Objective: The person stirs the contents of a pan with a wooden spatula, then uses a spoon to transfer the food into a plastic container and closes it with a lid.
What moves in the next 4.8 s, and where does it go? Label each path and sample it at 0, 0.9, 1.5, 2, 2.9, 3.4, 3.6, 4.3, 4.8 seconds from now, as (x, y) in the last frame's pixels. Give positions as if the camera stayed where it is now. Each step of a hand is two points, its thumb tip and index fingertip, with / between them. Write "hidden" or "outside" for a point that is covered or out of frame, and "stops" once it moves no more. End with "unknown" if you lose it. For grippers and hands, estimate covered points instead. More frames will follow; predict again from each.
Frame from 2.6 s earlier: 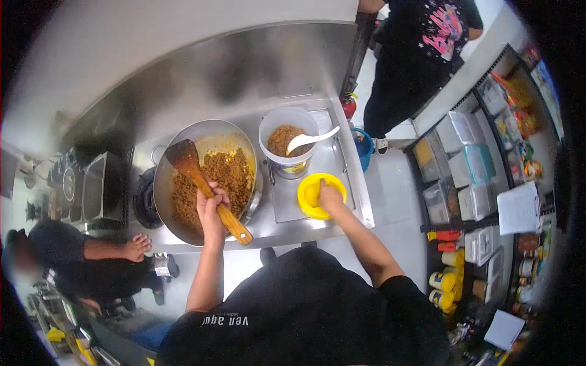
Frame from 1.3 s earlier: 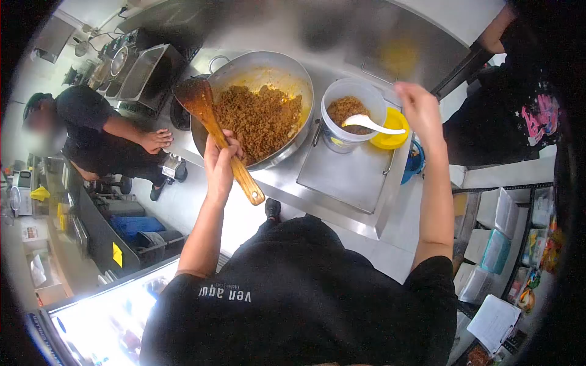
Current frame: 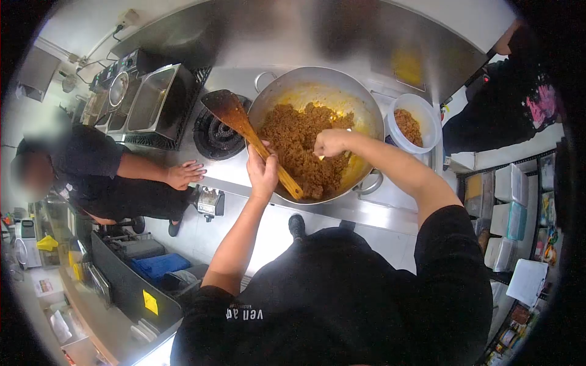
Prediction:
wooden spatula: (252, 140) (258, 143) (263, 148) (252, 144) (251, 145) (252, 145) (253, 145) (253, 142) (247, 140)
white plastic serving spoon: (321, 156) (357, 134) (375, 134) (382, 128) (437, 121) (440, 133) (423, 131) (352, 111) (326, 165)
right hand: (320, 150)/(323, 150) (361, 128)/(360, 127) (381, 128)/(382, 128) (388, 122)/(387, 121) (439, 118)/(438, 120) (446, 135)/(445, 137) (435, 131)/(435, 134) (357, 114)/(359, 113) (328, 165)/(332, 164)

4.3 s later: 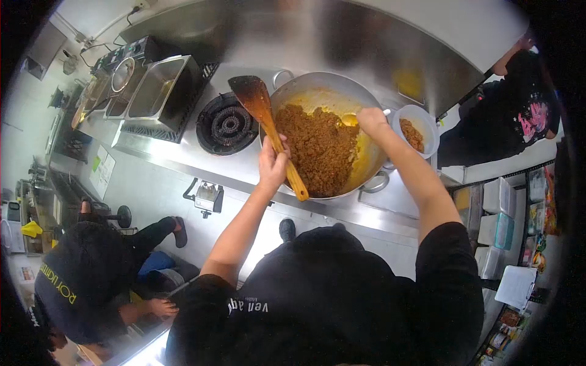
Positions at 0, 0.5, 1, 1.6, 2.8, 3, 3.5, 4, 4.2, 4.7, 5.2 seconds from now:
white plastic serving spoon: (359, 117) (332, 165) (345, 154) (360, 148) (369, 150) (369, 150) (427, 134) (440, 134) (434, 145) (436, 135) (345, 100)
right hand: (365, 120)/(365, 119) (336, 165)/(338, 164) (347, 150)/(352, 152) (361, 141)/(365, 144) (371, 142)/(376, 149) (372, 143)/(376, 149) (431, 128)/(428, 131) (446, 144)/(442, 136) (441, 147)/(440, 148) (444, 136)/(443, 136) (351, 101)/(350, 101)

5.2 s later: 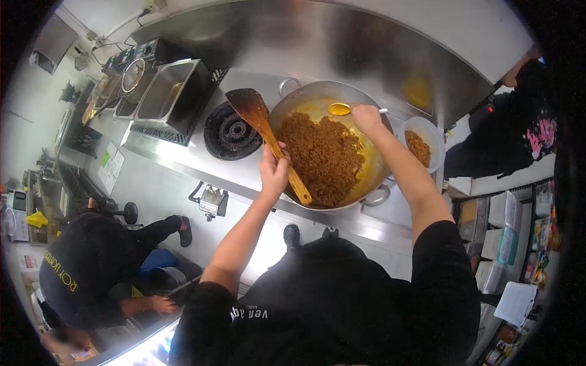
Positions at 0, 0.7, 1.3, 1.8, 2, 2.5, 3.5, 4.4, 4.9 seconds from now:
white plastic serving spoon: (351, 110) (323, 161) (361, 153) (380, 154) (380, 154) (382, 155) (450, 149) (428, 126) (366, 151)
right hand: (357, 111)/(356, 111) (329, 159)/(329, 159) (362, 147)/(362, 148) (384, 149)/(381, 147) (385, 149)/(380, 147) (385, 148)/(384, 149) (459, 162)/(452, 150) (437, 137)/(437, 138) (367, 147)/(370, 145)

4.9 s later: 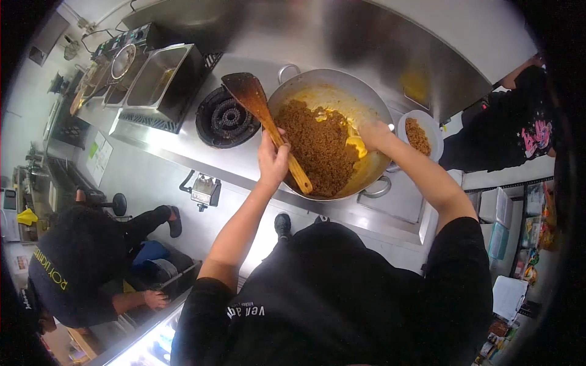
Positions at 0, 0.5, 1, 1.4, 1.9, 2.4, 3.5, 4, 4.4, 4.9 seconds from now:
wooden spatula: (271, 130) (272, 130) (278, 134) (284, 134) (289, 136) (292, 134) (276, 127) (275, 127) (279, 131) (287, 134)
white plastic serving spoon: (364, 141) (333, 171) (349, 154) (368, 149) (424, 139) (444, 145) (327, 94) (319, 145) (347, 138) (372, 142)
right hand: (366, 137)/(368, 136) (337, 165)/(334, 166) (350, 151)/(358, 157) (369, 143)/(379, 151) (429, 134)/(430, 145) (451, 159)/(447, 152) (333, 95)/(331, 94) (325, 140)/(323, 143) (350, 134)/(352, 135) (381, 140)/(379, 141)

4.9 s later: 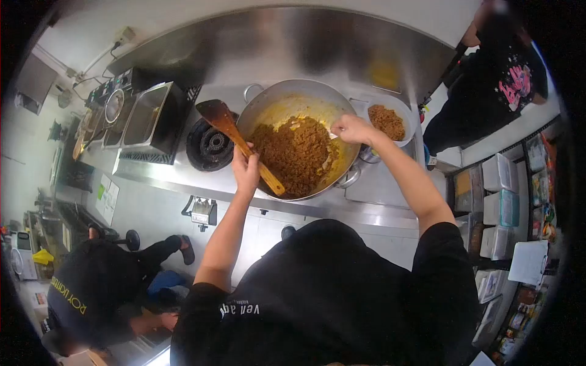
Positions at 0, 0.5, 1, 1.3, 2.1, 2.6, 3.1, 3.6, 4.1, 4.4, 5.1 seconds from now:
wooden spatula: (241, 144) (243, 145) (256, 141) (272, 149) (277, 162) (277, 162) (277, 162) (277, 162) (277, 162) (268, 157) (237, 142)
white plastic serving spoon: (333, 135) (340, 137) (406, 111) (405, 120) (412, 118) (408, 127) (412, 122) (405, 119) (407, 117) (414, 120) (321, 111)
left hand: (254, 153)/(251, 143) (255, 152)/(252, 144) (259, 152)/(259, 141) (264, 158)/(268, 147) (294, 136)/(285, 134) (97, 189)/(183, 337) unknown
right hand: (341, 131)/(340, 133) (348, 132)/(348, 135) (410, 107)/(411, 112) (416, 128)/(412, 118) (421, 125)/(418, 121) (420, 135)/(418, 133) (425, 127)/(424, 128) (412, 119)/(412, 119) (416, 123)/(416, 125) (421, 121)/(421, 122) (329, 112)/(330, 113)

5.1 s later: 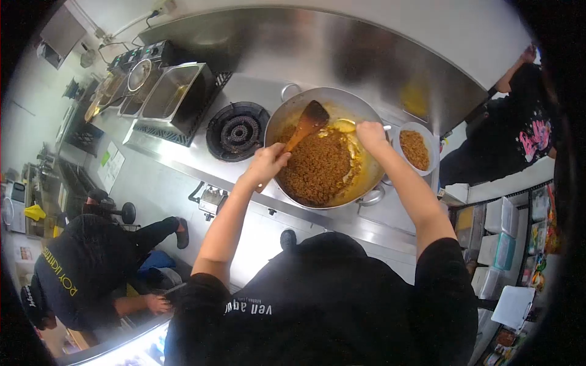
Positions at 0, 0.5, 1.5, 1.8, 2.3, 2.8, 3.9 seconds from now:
wooden spatula: (290, 145) (270, 132) (295, 140) (310, 163) (309, 155) stops
white plastic serving spoon: (355, 126) (348, 145) (355, 156) (376, 156) (382, 161) (448, 150) (437, 161)
left hand: (288, 153)/(285, 146) (287, 148)/(285, 144) (287, 146)/(291, 131) (281, 152)/(297, 152) (293, 142)/(291, 141) (290, 141)/(288, 140) (287, 139)/(285, 137)
right hand: (363, 129)/(363, 130) (355, 144)/(357, 142) (362, 152)/(367, 155) (383, 154)/(387, 159) (390, 160)/(387, 162) (448, 157)/(447, 157) (445, 168)/(440, 161)

